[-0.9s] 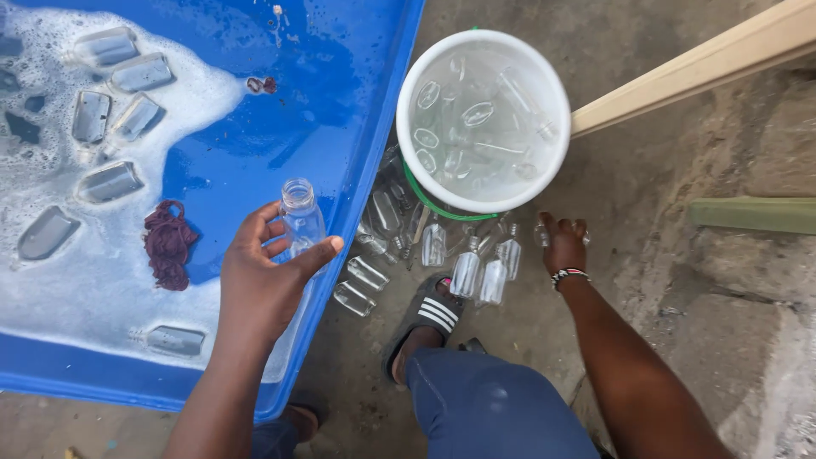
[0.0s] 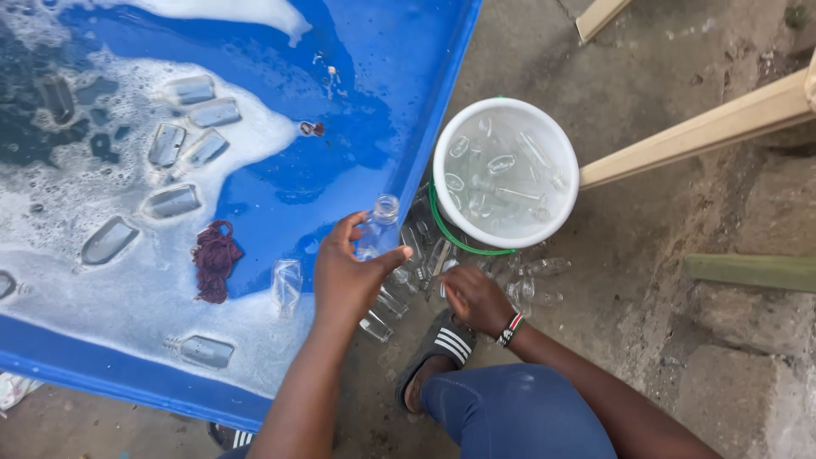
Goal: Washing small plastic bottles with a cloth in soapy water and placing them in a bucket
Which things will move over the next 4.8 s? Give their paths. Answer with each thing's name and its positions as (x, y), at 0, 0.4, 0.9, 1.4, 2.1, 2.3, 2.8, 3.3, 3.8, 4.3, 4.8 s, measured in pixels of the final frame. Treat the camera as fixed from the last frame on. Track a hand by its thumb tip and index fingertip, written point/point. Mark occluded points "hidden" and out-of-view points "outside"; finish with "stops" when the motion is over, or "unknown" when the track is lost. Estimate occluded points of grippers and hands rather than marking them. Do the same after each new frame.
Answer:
clear plastic bottle: (379, 229) (376, 208) (291, 229) (330, 278) (380, 153) (356, 161) (386, 165) (403, 178) (391, 172) (385, 176) (414, 189)
white bucket with green handle: (506, 172) (506, 172) (506, 172) (506, 172) (503, 170) (497, 169) (491, 199) stops
bunch of clear plastic bottles: hidden hidden hidden hidden hidden hidden hidden hidden (450, 169) (585, 209) (542, 291)
left hand: (411, 254)/(364, 218) (402, 230)/(361, 198) (321, 247)/(267, 214) (374, 301)/(300, 256) (417, 160)/(355, 144) (386, 164)/(334, 149) (418, 175)/(363, 155) (434, 184)/(379, 164) (423, 181)/(371, 166) (422, 180)/(370, 168) (443, 196)/(398, 182)
right hand: (447, 290)/(441, 282) (404, 162)/(413, 142) (404, 211)/(409, 198) (405, 173)/(408, 161) (460, 241)/(466, 215) (467, 238)/(469, 213) (450, 263)/(456, 248) (455, 187)/(478, 149) (449, 190)/(487, 153) (637, 193)/(620, 193) (549, 286)/(536, 291)

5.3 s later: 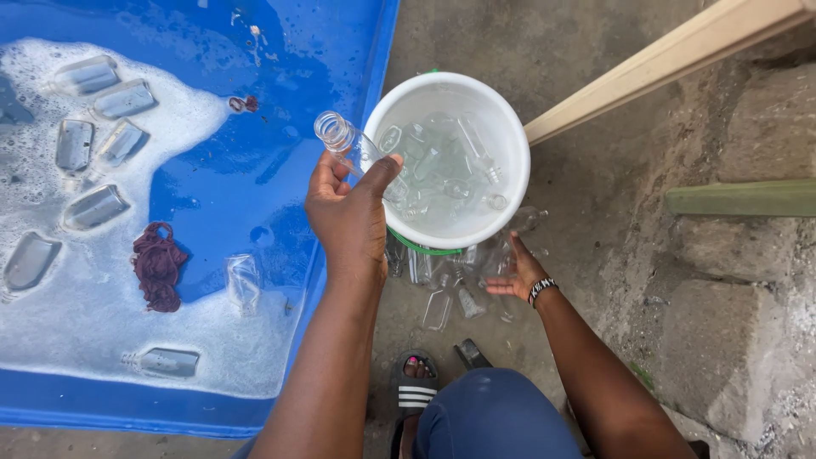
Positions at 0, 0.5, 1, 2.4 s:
clear plastic bottle: (358, 154) (335, 153) (324, 148) (304, 148)
bunch of clear plastic bottles: (493, 266) (466, 307) stops
left hand: (393, 158)/(341, 147) (375, 157)/(315, 147) (359, 153)/(299, 145) (341, 147)/(288, 142)
right hand: (516, 225)/(511, 250) (545, 212)/(561, 217) (437, 180)/(459, 167) (424, 200)/(436, 172)

